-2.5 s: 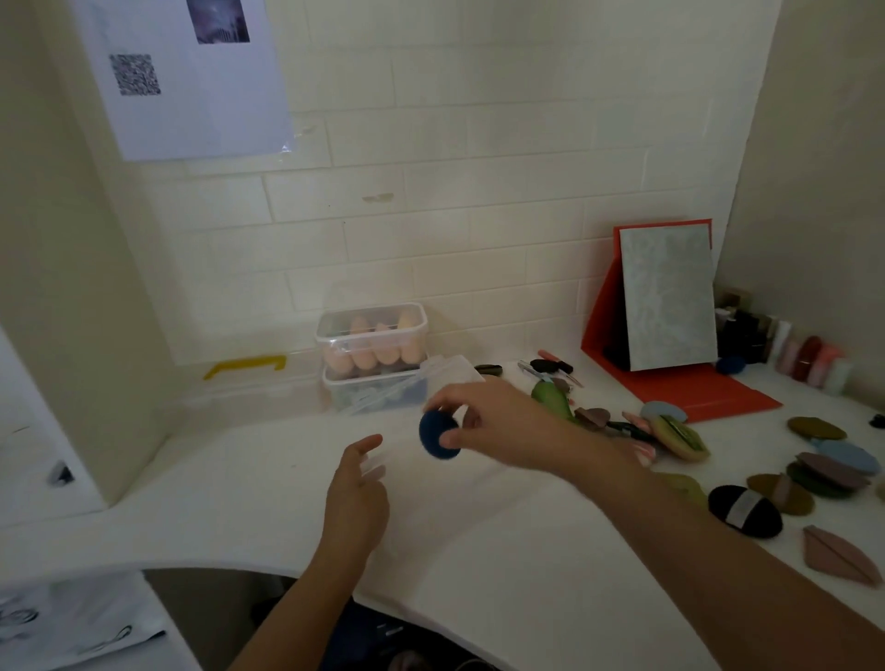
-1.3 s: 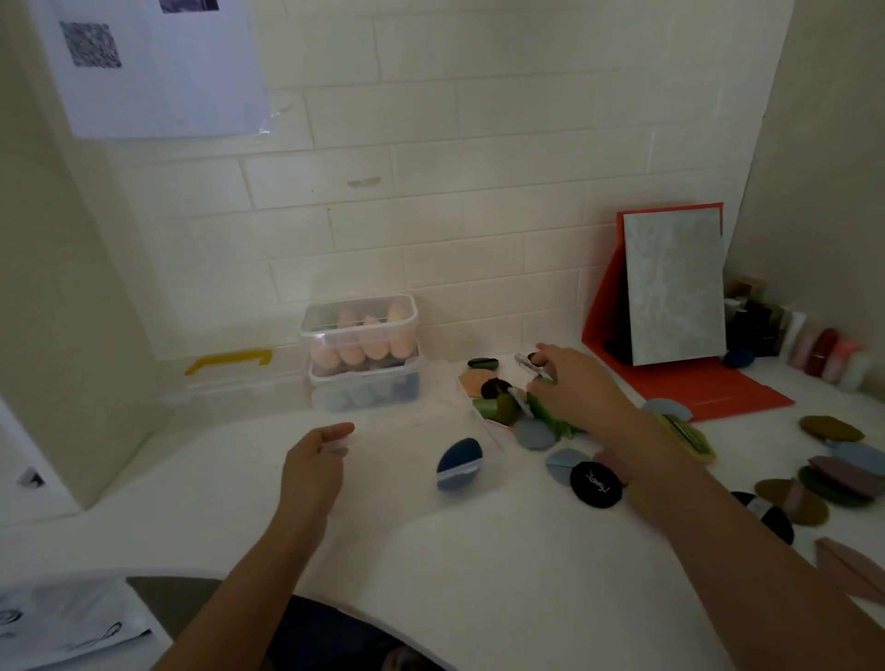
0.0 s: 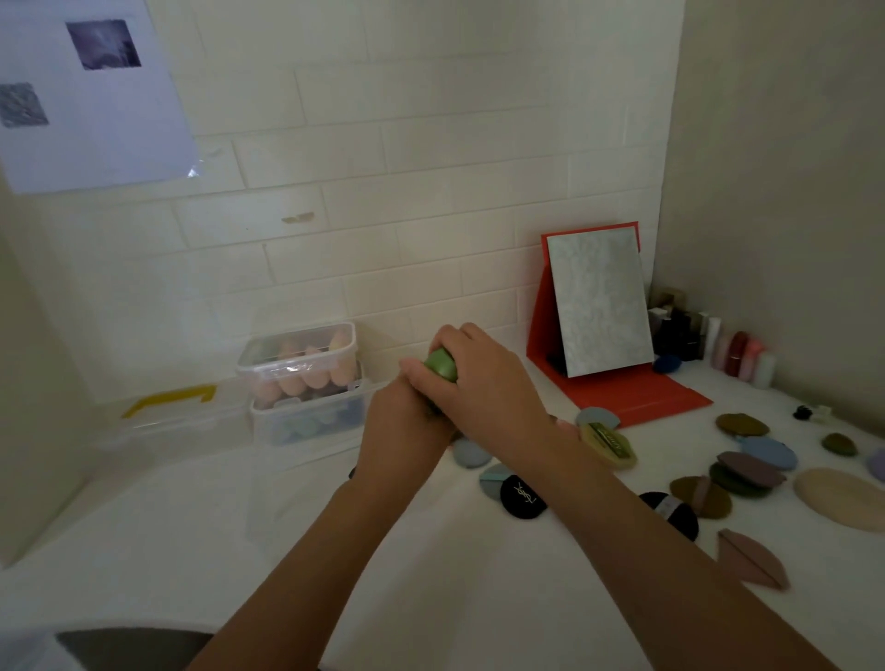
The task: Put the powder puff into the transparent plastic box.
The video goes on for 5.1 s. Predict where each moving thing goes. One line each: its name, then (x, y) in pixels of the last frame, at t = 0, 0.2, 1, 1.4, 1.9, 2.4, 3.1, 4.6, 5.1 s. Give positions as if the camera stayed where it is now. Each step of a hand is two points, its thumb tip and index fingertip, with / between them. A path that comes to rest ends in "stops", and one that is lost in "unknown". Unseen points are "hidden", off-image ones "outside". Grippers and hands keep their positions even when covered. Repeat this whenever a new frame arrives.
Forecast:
green vase-shaped puff case: (440, 371) (446, 399) (443, 390) (453, 405) (447, 373) (479, 358) (524, 398) (528, 390) (526, 388)
green case cap: (441, 360) (453, 371) (533, 347) (524, 364) (513, 385) (526, 382) (611, 344) (533, 364) (534, 358)
olive puff with green handle: (434, 429) (434, 429) (434, 429) (438, 431) (436, 408) (492, 407) (562, 346) hidden hidden
left hand: (449, 392)/(450, 382) (469, 426)/(459, 412) (446, 410)/(436, 392) (460, 438)/(445, 410) (444, 403)/(434, 383) (484, 397)/(481, 390) (545, 412)/(535, 398) (533, 368)/(547, 398) (520, 361)/(554, 392)
right hand: (405, 357)/(432, 358) (421, 364)/(450, 384) (506, 336)/(511, 363) (484, 379)/(500, 404) (481, 403)/(504, 400) (515, 397)/(493, 372) (579, 339)/(565, 326) (523, 336)/(498, 347) (534, 368)/(511, 348)

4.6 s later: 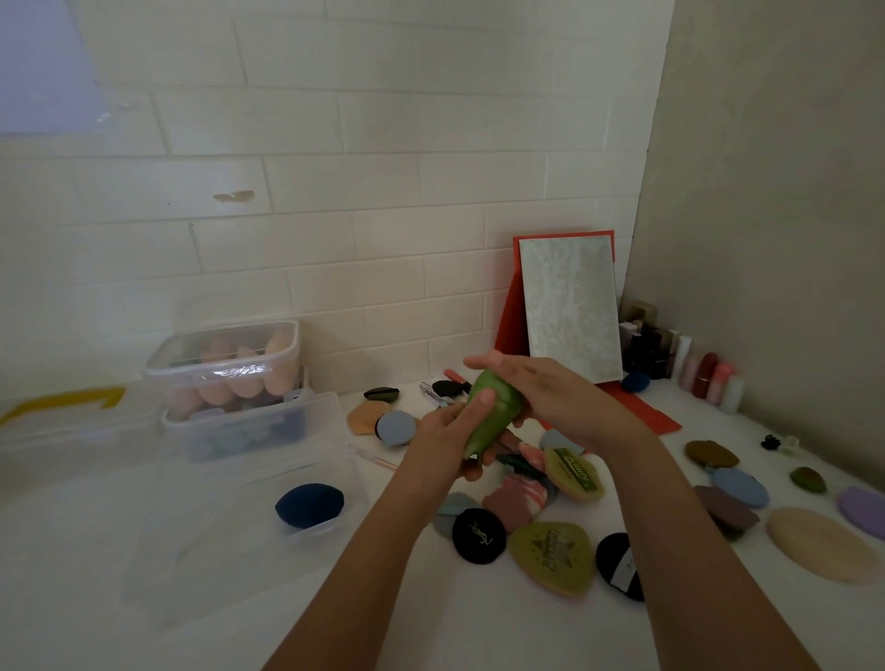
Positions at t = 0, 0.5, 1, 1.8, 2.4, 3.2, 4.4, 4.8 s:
transparent plastic box with hinged lid: (249, 540) (249, 540) (249, 540) (249, 540) (249, 540) (372, 541) (361, 545) (361, 545)
small dark blue makeup sponge: (635, 382) (635, 382) (635, 382) (635, 382) (635, 382) (635, 382) (638, 385) (656, 371)
green vase-shaped puff case: (489, 415) (487, 415) (492, 412) (261, 496) (281, 525) hidden hidden (359, 550)
green case cap: (498, 385) (498, 379) (500, 375) (288, 487) hidden hidden hidden hidden
left hand: (498, 391)/(511, 424) (482, 383)/(520, 418) (491, 375)/(516, 413) (288, 498)/(290, 472) (283, 518)/(314, 511) (405, 495)/(379, 508) (425, 477)/(428, 481) (405, 472)/(413, 481)
right hand: (488, 352)/(459, 362) (498, 392)/(473, 366) (493, 379)/(472, 367) (332, 488)/(332, 459) (358, 486)/(347, 467) (493, 452)/(478, 446) (632, 385)/(636, 389) (647, 377)/(671, 366)

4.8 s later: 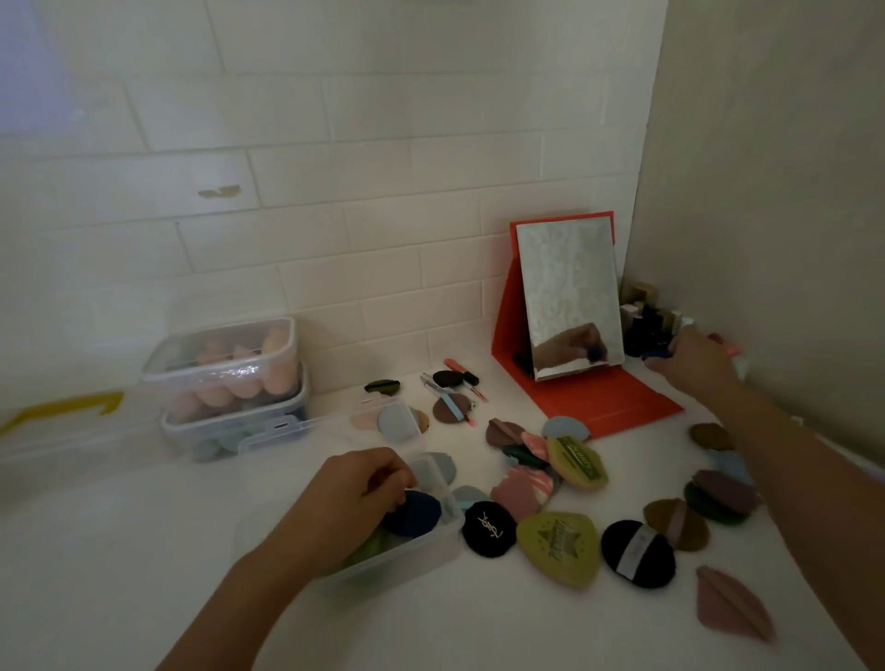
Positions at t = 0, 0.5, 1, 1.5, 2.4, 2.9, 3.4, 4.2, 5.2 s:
transparent plastic box with hinged lid: (376, 537) (376, 537) (376, 537) (376, 537) (376, 537) (376, 537) (376, 537) (354, 576) (375, 544)
small dark blue makeup sponge: (658, 354) (458, 444) (419, 511) (432, 509) (426, 491) (435, 493) stops
green vase-shaped puff case: (365, 549) (334, 551) (324, 506) (363, 535) (370, 542) (386, 540) stops
green case cap: hidden (359, 532) (336, 463) (344, 530) hidden hidden (364, 535) stops
yellow-green puff with star print: (559, 546) (559, 546) (559, 546) (559, 546) (559, 546) (559, 546) (413, 497) (295, 626) (314, 641)
yellow-green puff with dark green ribbon: (577, 462) (577, 462) (577, 462) (577, 462) (577, 462) (577, 462) (577, 462) (577, 462) (515, 427)
left hand: (407, 469)/(416, 478) (360, 547)/(357, 513) (341, 481)/(338, 456) (354, 533)/(348, 528) (344, 564)/(380, 522) (356, 526)/(358, 499) (256, 535)/(302, 541) (244, 614)/(295, 590) (263, 632)/(287, 625)
right hand: (649, 361)/(673, 349) (450, 440)/(444, 433) (402, 511)/(390, 500) (411, 501)/(412, 502) (423, 477)/(423, 473) (564, 566)/(564, 511) (408, 465)/(421, 460) (277, 568)/(267, 578) (522, 397)/(522, 394)

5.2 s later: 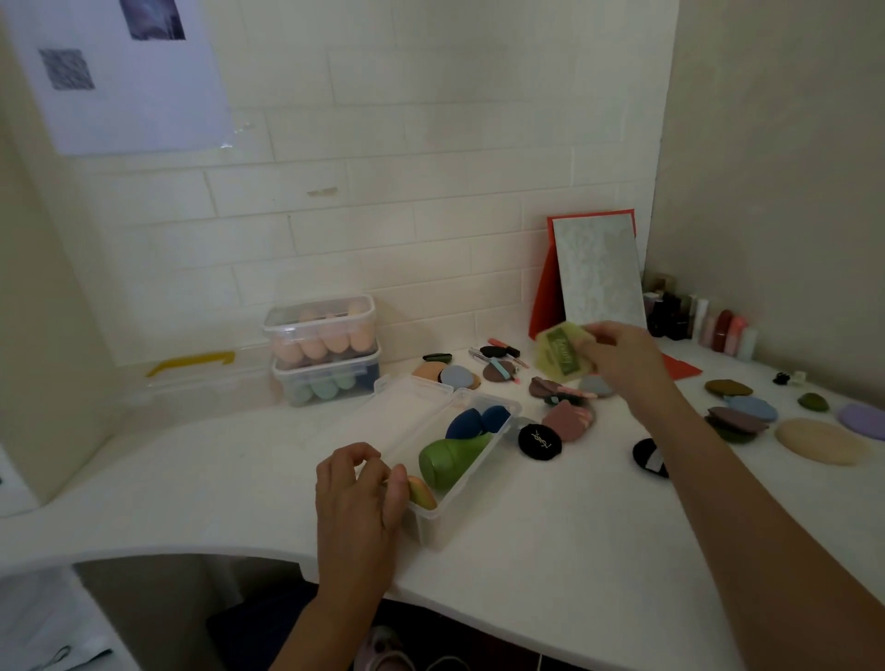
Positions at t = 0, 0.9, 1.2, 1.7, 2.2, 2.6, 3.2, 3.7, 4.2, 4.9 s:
transparent plastic box with hinged lid: (445, 463) (440, 498) (454, 461) (471, 454) (471, 455) (470, 458) (466, 472) (458, 476) (461, 475) (391, 453)
yellow-green puff with star print: (420, 491) (419, 496) (424, 502) (460, 507) (460, 511) (461, 512) (458, 512) (450, 511) (449, 524) (373, 492)
yellow-green puff with dark green ribbon: (563, 351) (428, 482) (432, 488) (464, 489) (463, 489) (462, 490) (461, 491) (456, 490) (451, 499) (382, 480)
large beige puff with patterned back: (820, 441) (820, 441) (820, 441) (820, 441) (816, 453) (663, 390) (476, 439) (454, 456) (455, 471) (387, 468)
left hand: (394, 467)/(397, 486) (396, 474)/(412, 461) (453, 496)/(431, 484) (482, 494)/(462, 483) (481, 495)/(460, 486) (482, 496)/(461, 485) (479, 495)/(453, 479) (478, 497)/(446, 483) (479, 502)/(441, 489) (426, 498)/(382, 461)
right hand: (568, 327)/(567, 331) (415, 451)/(409, 441) (529, 369)/(528, 372) (731, 406)/(814, 412) (724, 431)/(769, 416) (666, 366)/(674, 352) (467, 415)/(476, 425) (441, 438)/(441, 423) (457, 473)/(456, 486) (454, 384)/(449, 393)

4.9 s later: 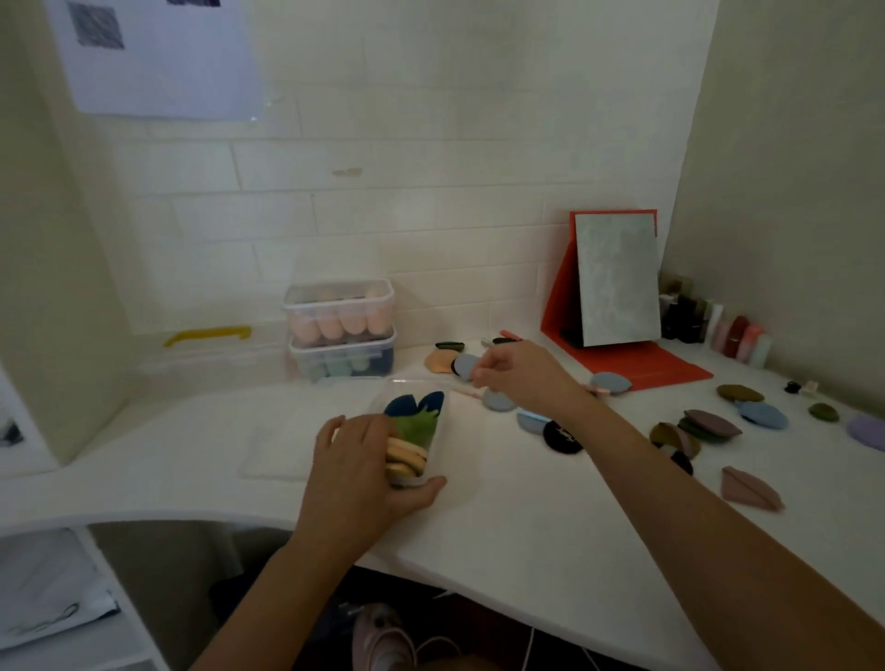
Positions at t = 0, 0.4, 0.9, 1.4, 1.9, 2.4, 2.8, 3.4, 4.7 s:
transparent plastic box with hinged lid: (408, 436) (408, 415) (411, 415) (412, 417) (410, 429) (411, 437) (412, 442) (419, 432) (512, 455)
yellow-green puff with star print: (398, 472) (397, 465) (396, 457) (397, 455) hidden hidden hidden (391, 457) (476, 490)
yellow-green puff with dark green ribbon: (402, 461) (401, 449) (403, 446) (403, 446) (398, 448) (399, 456) (400, 457) (397, 445) (481, 483)
large beige puff with patterned back: (407, 450) (383, 408) (393, 398) (396, 401) (400, 415) (409, 428) (412, 429) (414, 417) (543, 474)
peach and green angular puff: (441, 361) (441, 361) (436, 359) (422, 325) (401, 406) (405, 418) (404, 415) (411, 433) (496, 467)
left hand: (446, 481)/(401, 442) (404, 421)/(395, 442) (405, 425)/(404, 441) (405, 426)/(398, 443) (397, 426)/(386, 442) (399, 434)/(389, 451) (401, 434)/(392, 451) (404, 434)/(408, 420) (484, 454)/(482, 467)
right hand: (475, 372)/(470, 380) (461, 352)/(460, 338) (446, 360)/(451, 351) (434, 303)/(438, 328) (406, 380)/(415, 406) (407, 395)/(429, 415) (400, 422)/(406, 418) (410, 422)/(429, 442) (778, 416)/(792, 413)

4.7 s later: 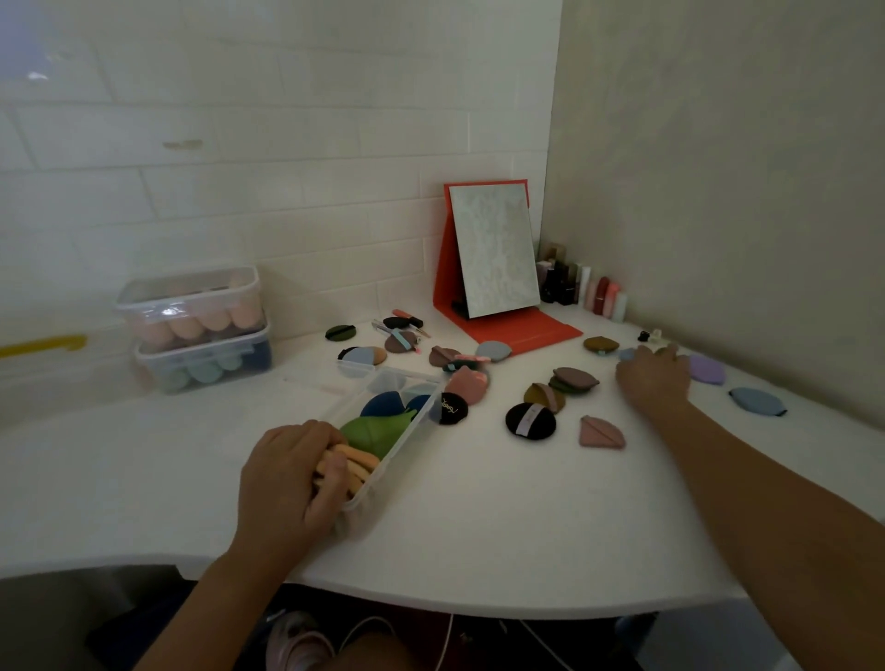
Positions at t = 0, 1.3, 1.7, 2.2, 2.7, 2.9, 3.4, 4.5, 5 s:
transparent plastic box with hinged lid: (373, 440) (376, 442) (376, 443) (373, 442) (361, 460) (363, 454) (358, 457) (346, 450) (298, 456)
yellow-green puff with star print: (336, 483) hidden hidden hidden hidden hidden hidden (295, 500) (295, 500)
yellow-green puff with dark green ribbon: (342, 475) (345, 476) (345, 477) (346, 479) (350, 482) (350, 483) (345, 488) (306, 484) (306, 484)
large beige puff with patterned back: (348, 466) (353, 464) (352, 466) (354, 466) (357, 472) (357, 473) (354, 477) (321, 470) (321, 470)
peach and green angular puff: (357, 455) (361, 453) (361, 454) (362, 456) (363, 461) (363, 463) (363, 469) (336, 459) (336, 459)
black puff with grey ribbon: (530, 421) (530, 421) (530, 421) (451, 357) (359, 434) (350, 435) hidden (351, 458) (351, 458)
left hand: (339, 445)/(345, 457) (338, 445)/(344, 456) (340, 444)/(346, 456) (341, 443)/(347, 455) (338, 449)/(338, 465) (339, 449)/(339, 463) (339, 455)/(335, 466) (210, 405)/(174, 417) (250, 377)/(259, 363)
right hand: (628, 364)/(641, 359) (428, 369)/(413, 362) (523, 401)/(507, 383) (443, 353)/(441, 344) (343, 432)/(334, 425) (336, 429)/(324, 420) (346, 442)/(367, 459) (390, 436)/(383, 361) (347, 449)/(369, 356)

